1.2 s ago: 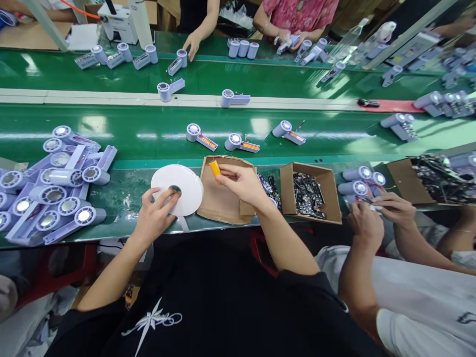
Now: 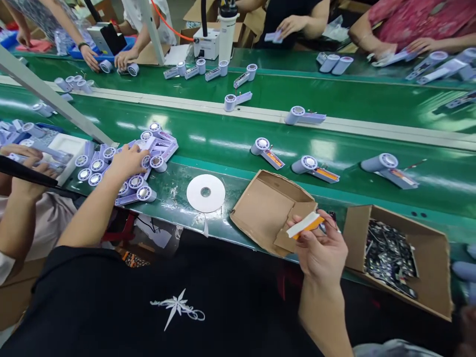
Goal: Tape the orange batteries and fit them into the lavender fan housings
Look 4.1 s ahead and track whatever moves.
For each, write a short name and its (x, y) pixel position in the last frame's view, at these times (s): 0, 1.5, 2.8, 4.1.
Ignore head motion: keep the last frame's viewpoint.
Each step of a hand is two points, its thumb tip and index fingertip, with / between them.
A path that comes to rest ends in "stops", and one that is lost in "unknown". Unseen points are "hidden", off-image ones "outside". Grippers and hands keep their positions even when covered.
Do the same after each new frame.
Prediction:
small shallow cardboard box: (272, 212) (272, 212) (272, 212) (265, 205)
orange battery: (306, 226) (242, 150) hidden (265, 154)
lavender fan housing: (138, 158) (239, 149) (254, 139) (257, 148)
left hand: (152, 172)/(149, 157) (241, 143)/(242, 143) (201, 215)/(212, 191) (207, 210)/(208, 197)
right hand: (299, 230)/(317, 216) (241, 156)/(240, 149) (233, 149)/(237, 143) (256, 233)/(255, 226)

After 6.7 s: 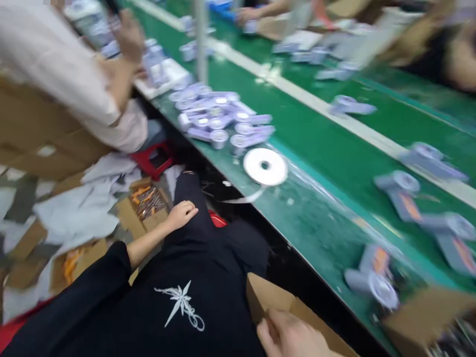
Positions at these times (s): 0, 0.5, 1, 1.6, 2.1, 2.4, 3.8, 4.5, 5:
small shallow cardboard box: (294, 317) (135, 173) (173, 191) hidden hidden hidden hidden (174, 185) (174, 185)
handful of orange batteries: hidden hidden hidden hidden hidden hidden (159, 203) (174, 186) (176, 188)
left hand: (193, 201)/(192, 201) (160, 235)/(157, 236) (167, 207)/(158, 198) (162, 202)/(157, 197) (166, 207)/(163, 204) (166, 206)/(164, 204) (162, 203)/(160, 205) (174, 187)/(172, 190) (180, 192)/(183, 192)
right hand: (264, 325)/(271, 340) (143, 184)/(149, 188) (167, 190)/(166, 190) (166, 202)/(156, 195) (160, 201)/(161, 203) (160, 200)/(162, 204) (161, 200)/(158, 202) (175, 187)/(178, 183) (178, 192)/(177, 190)

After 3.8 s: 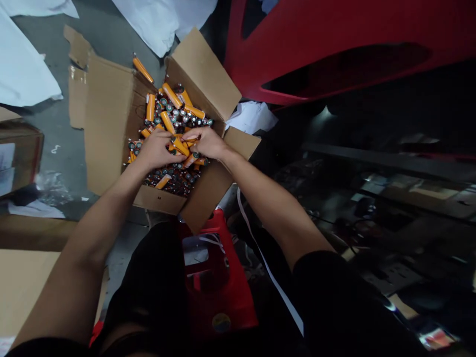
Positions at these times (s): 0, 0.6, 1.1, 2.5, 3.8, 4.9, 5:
handful of orange batteries: (181, 147) (268, 206) (237, 161) hidden hidden hidden hidden
handful of orange batteries: hidden hidden hidden (160, 165) (228, 189) (237, 165) (237, 165)
left hand: (185, 156)/(177, 149) (270, 221)/(258, 220) (247, 200)/(247, 197) (168, 178)/(153, 158) (202, 202)/(215, 191) (232, 191)/(242, 177) (216, 183)/(220, 167)
right hand: (189, 149)/(179, 143) (267, 214)/(275, 202) (233, 174)/(233, 165) (158, 167)/(159, 149) (202, 190)/(218, 170) (260, 179)/(258, 178) (251, 176)/(250, 175)

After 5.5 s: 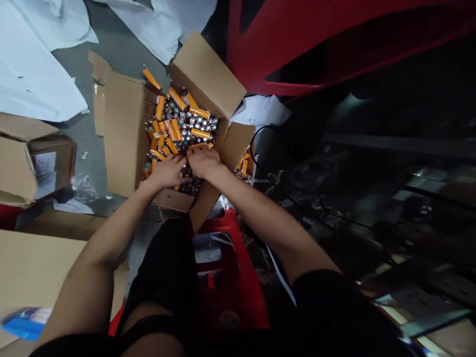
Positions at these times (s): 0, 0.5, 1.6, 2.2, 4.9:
small shallow cardboard box: (245, 164) (245, 164) hidden hidden (259, 231)
handful of orange batteries: hidden (182, 178) (171, 171) (175, 178) hidden
left hand: (190, 181)/(191, 159) (181, 201)/(178, 175) (179, 186)/(169, 169) (177, 185)/(171, 170) (245, 225)/(236, 216)
right hand: (194, 175)/(186, 158) (189, 192)/(171, 166) (179, 181)/(173, 166) (181, 174)/(172, 170) (266, 230)/(267, 221)

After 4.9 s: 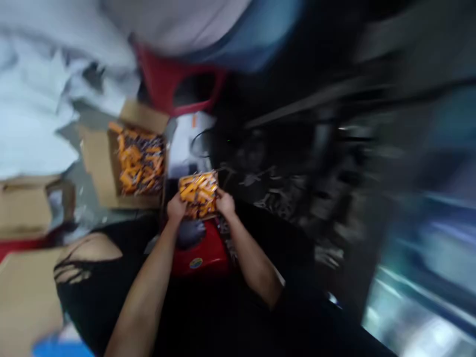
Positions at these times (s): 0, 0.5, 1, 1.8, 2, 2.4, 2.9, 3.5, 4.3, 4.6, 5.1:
small shallow cardboard box: (199, 195) outside outside outside stops
right hand: (207, 195)/(210, 191) outside outside outside outside outside outside unknown

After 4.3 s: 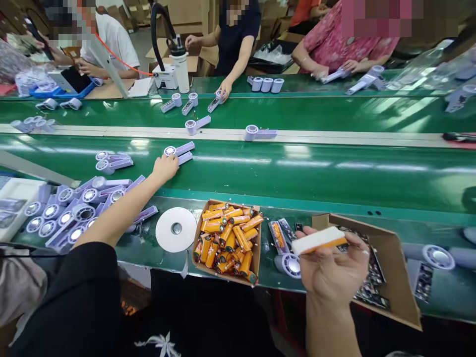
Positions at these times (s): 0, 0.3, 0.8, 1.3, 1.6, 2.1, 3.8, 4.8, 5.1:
white tape roll: (176, 229) (176, 229) (176, 229) (176, 229) (176, 229) (176, 229) (109, 225) (164, 229) (164, 229)
orange battery: (321, 241) (237, 193) (195, 175) (198, 178) (199, 181) hidden (230, 206) stops
lavender fan housing: (178, 160) (189, 177) (195, 177) (197, 180) (201, 181) (205, 179) (223, 199) stops
left hand: (182, 171)/(180, 167) (188, 181)/(188, 181) (197, 171)/(197, 172) (201, 170)/(202, 171) (204, 171)/(206, 171) (210, 171)/(212, 170) (139, 256)/(125, 237) (164, 250)/(165, 234) (168, 252)/(167, 234)
right hand: (314, 245)/(339, 238) (240, 196)/(251, 182) (202, 180)/(199, 173) (201, 180)/(201, 178) (205, 181)/(204, 178) (208, 181)/(212, 178) (203, 254)/(198, 243) (227, 270)/(226, 262) (214, 301)/(214, 298)

